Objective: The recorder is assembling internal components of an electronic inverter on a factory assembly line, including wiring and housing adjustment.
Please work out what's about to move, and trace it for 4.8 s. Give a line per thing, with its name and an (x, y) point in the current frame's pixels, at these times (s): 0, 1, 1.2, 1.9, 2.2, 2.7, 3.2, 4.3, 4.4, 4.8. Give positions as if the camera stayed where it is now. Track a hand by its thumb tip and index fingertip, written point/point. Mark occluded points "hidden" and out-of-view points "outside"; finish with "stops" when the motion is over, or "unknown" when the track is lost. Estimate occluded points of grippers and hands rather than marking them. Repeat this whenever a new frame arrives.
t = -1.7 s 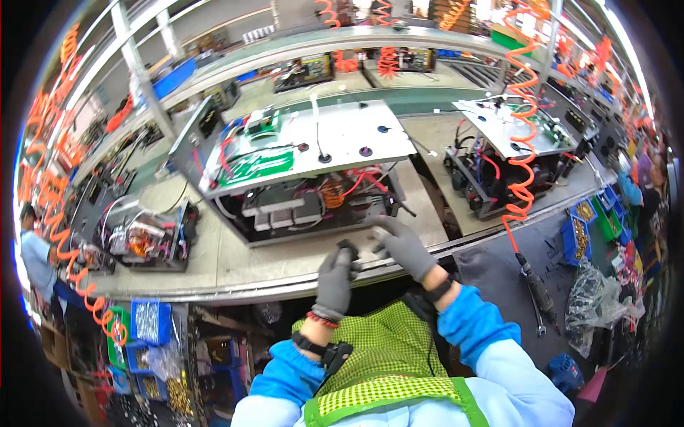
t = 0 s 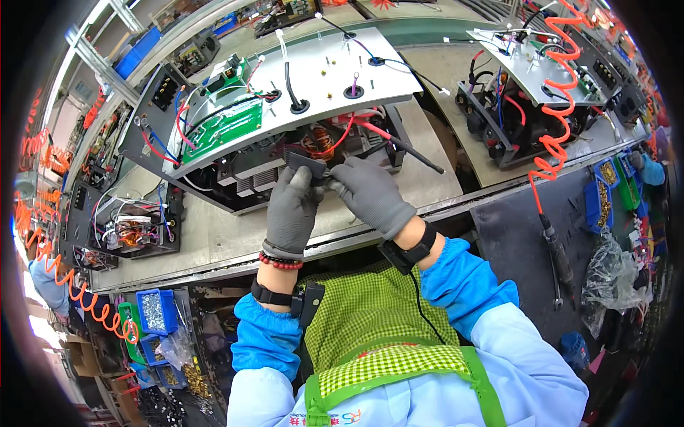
black heat-shrink sleeve: (306, 164) (314, 170) (338, 181) hidden hidden hidden hidden hidden hidden hidden
left hand: (301, 170)/(316, 162) (315, 177)/(320, 167) (327, 186)/(329, 174) (270, 344)/(263, 328) (198, 383)/(196, 377) (191, 407)/(195, 410) (176, 417)/(177, 413) (166, 383)/(163, 376) (164, 381)/(161, 374) (161, 376)/(157, 371)
right hand: (336, 187)/(335, 177) (335, 187)/(335, 175) (344, 195)/(342, 162) (212, 280)/(190, 280) (157, 310)/(153, 309) (162, 346)/(164, 347) (164, 347)/(165, 348) (159, 300)/(159, 301) stops

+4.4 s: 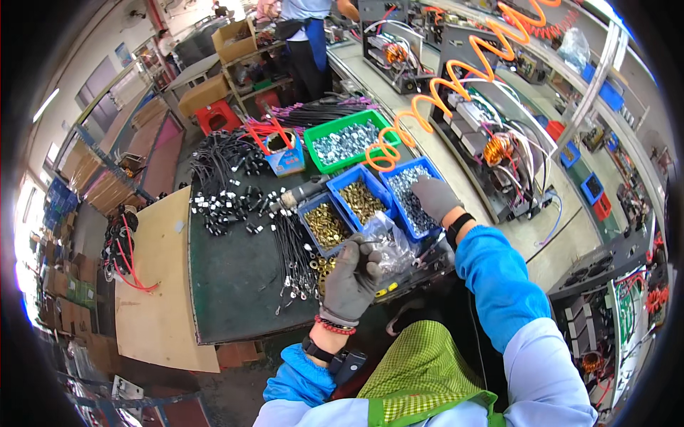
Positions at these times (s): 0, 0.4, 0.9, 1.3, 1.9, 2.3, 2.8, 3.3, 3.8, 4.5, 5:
thin black wire with white connector: hidden hidden (368, 221) (508, 245) (573, 375) (583, 387) (588, 376) (587, 372) (606, 354) (577, 389) (561, 408)
small brass screw: hidden hidden hidden hidden (562, 413) (556, 425) (573, 414) (577, 407) (589, 396) hidden hidden
left hand: (349, 247)/(359, 241) (353, 238)/(361, 231) (368, 226)/(376, 220) (491, 243)/(500, 247) (565, 403)/(557, 405) (575, 404)/(573, 403) (574, 408)/(573, 404) (575, 405)/(573, 402) (592, 393)/(591, 389) (589, 399)/(588, 393) (599, 411)/(592, 414)
right hand: (423, 195)/(418, 193) (423, 194)/(421, 193) (438, 190)/(437, 181) (522, 297)/(531, 281) (558, 417)/(567, 413) outside/(558, 421) (568, 423)/(571, 416) (573, 410)/(581, 407) (586, 397)/(590, 393) (568, 417)/(569, 407) (569, 413)/(573, 399)

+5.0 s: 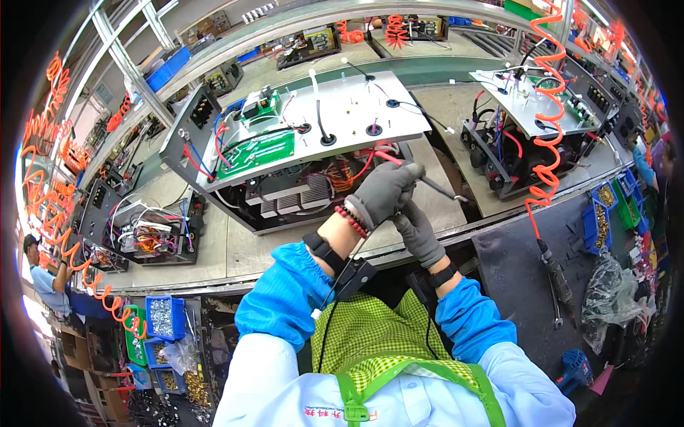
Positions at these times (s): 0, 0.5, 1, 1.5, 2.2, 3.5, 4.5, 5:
thin black wire with white connector: (353, 254) (362, 217) (356, 244) (352, 246) (351, 248) (319, 220) (326, 218) (335, 224)
red cable with black sleeving: (422, 178) (366, 178) (370, 175) (370, 175) (376, 184) (382, 184) (378, 185) (371, 184)
small brass screw: hidden hidden hidden (389, 214) (379, 219) (374, 220) hidden hidden
left hand: (416, 164)/(416, 179) (372, 196)/(367, 191) (381, 199)/(376, 199) (386, 196)/(386, 198) (373, 223)/(379, 204) (352, 219)/(358, 207) (387, 223)/(383, 222) (390, 220)/(381, 225)
right hand: (399, 219)/(391, 203) (420, 205)/(403, 205) (406, 211)/(395, 207) (390, 219)/(388, 216) (383, 221)/(373, 217) (375, 226)/(373, 215) (379, 227)/(382, 210) (546, 272)/(554, 253)

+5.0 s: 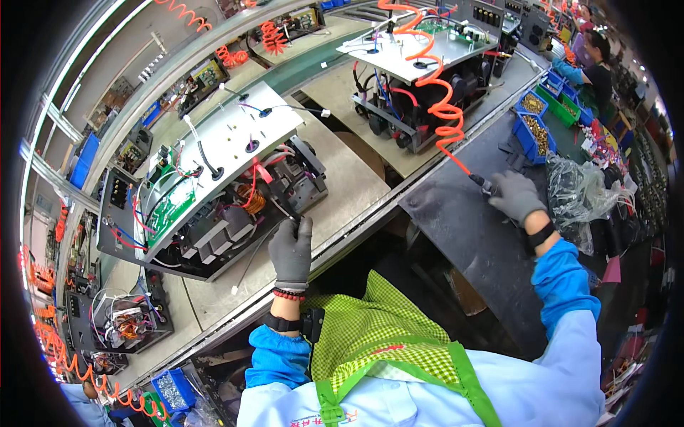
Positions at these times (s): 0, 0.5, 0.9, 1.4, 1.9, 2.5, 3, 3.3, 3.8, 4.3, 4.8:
gray pneumatic screwdriver: (509, 203) (509, 197) (477, 222) (444, 222) (413, 225) (406, 227) (404, 230) (403, 233) (403, 220) (400, 220) (397, 218)
thin black wire with white connector: (260, 246) (271, 230) (278, 237) (270, 239) (269, 246) (275, 244) (275, 247) (274, 248) (281, 247) (250, 191) (241, 187)
red cable with black sleeving: (276, 195) (272, 193) (273, 190) (272, 190) (271, 188) (272, 188) (272, 188) (273, 188) (277, 186) (280, 181) (275, 172)
left hand: (306, 221)/(302, 228) (305, 212)/(303, 220) (306, 207)/(308, 218) (304, 208)/(308, 217) (302, 207)/(307, 218) (306, 206)/(309, 217) (304, 207)/(308, 216) (305, 207)/(308, 216) (308, 207)/(310, 216) (300, 173)/(310, 178) (294, 163)/(311, 172)
right hand: (493, 202)/(493, 180) (498, 204)/(502, 165) (483, 222)/(469, 210) (471, 229)/(463, 211) (427, 249)/(428, 218) (419, 250)/(420, 223) (414, 256)/(417, 237) (413, 260)/(417, 245) (419, 243)/(417, 207) (415, 242)/(414, 208) (409, 240)/(414, 213)

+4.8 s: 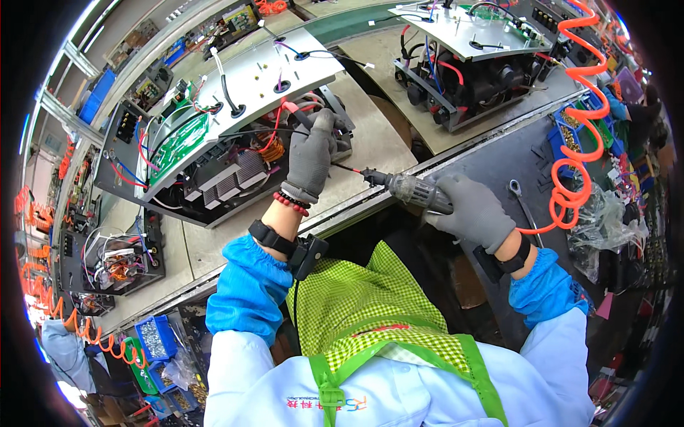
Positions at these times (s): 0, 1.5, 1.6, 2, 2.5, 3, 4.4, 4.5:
gray pneumatic screwdriver: (425, 194) (498, 195) stops
thin black wire with white connector: (262, 130) (297, 199) (296, 199) (289, 207) (297, 208) (303, 204) (255, 130) (257, 135)
red cable with black sleeving: (303, 120) (315, 135) (315, 135) (309, 135) (313, 136) (313, 128) (287, 128) (288, 128)
left hand: (327, 113)/(342, 127) (320, 195)/(324, 158) (317, 194)/(320, 158) (319, 187)/(319, 168) (322, 184)/(327, 176) (321, 176)/(326, 168) (310, 142)/(317, 140) (311, 143)/(319, 137)
right hand: (432, 220)/(442, 193) (327, 184)/(330, 165) (327, 183)/(329, 165) (327, 180)/(328, 164) (322, 184)/(328, 171) (323, 187)/(319, 168) (295, 175)/(296, 153) (300, 180)/(301, 155)

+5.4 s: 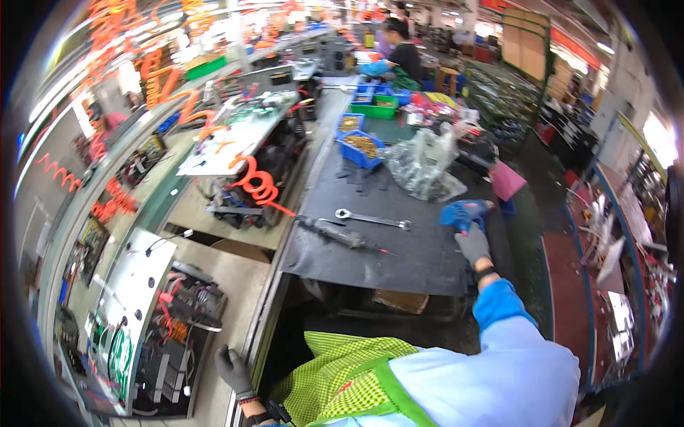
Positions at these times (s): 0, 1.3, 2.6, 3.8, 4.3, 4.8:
blue heat gun: (464, 213) (294, 320) (290, 315) (288, 315) (293, 315) (294, 315)
left hand: (230, 353)/(226, 348) (288, 346)/(300, 326) (284, 340)/(288, 317) stops
right hand: (458, 236)/(471, 226) (337, 345)/(318, 339) (330, 340)/(314, 339) stops

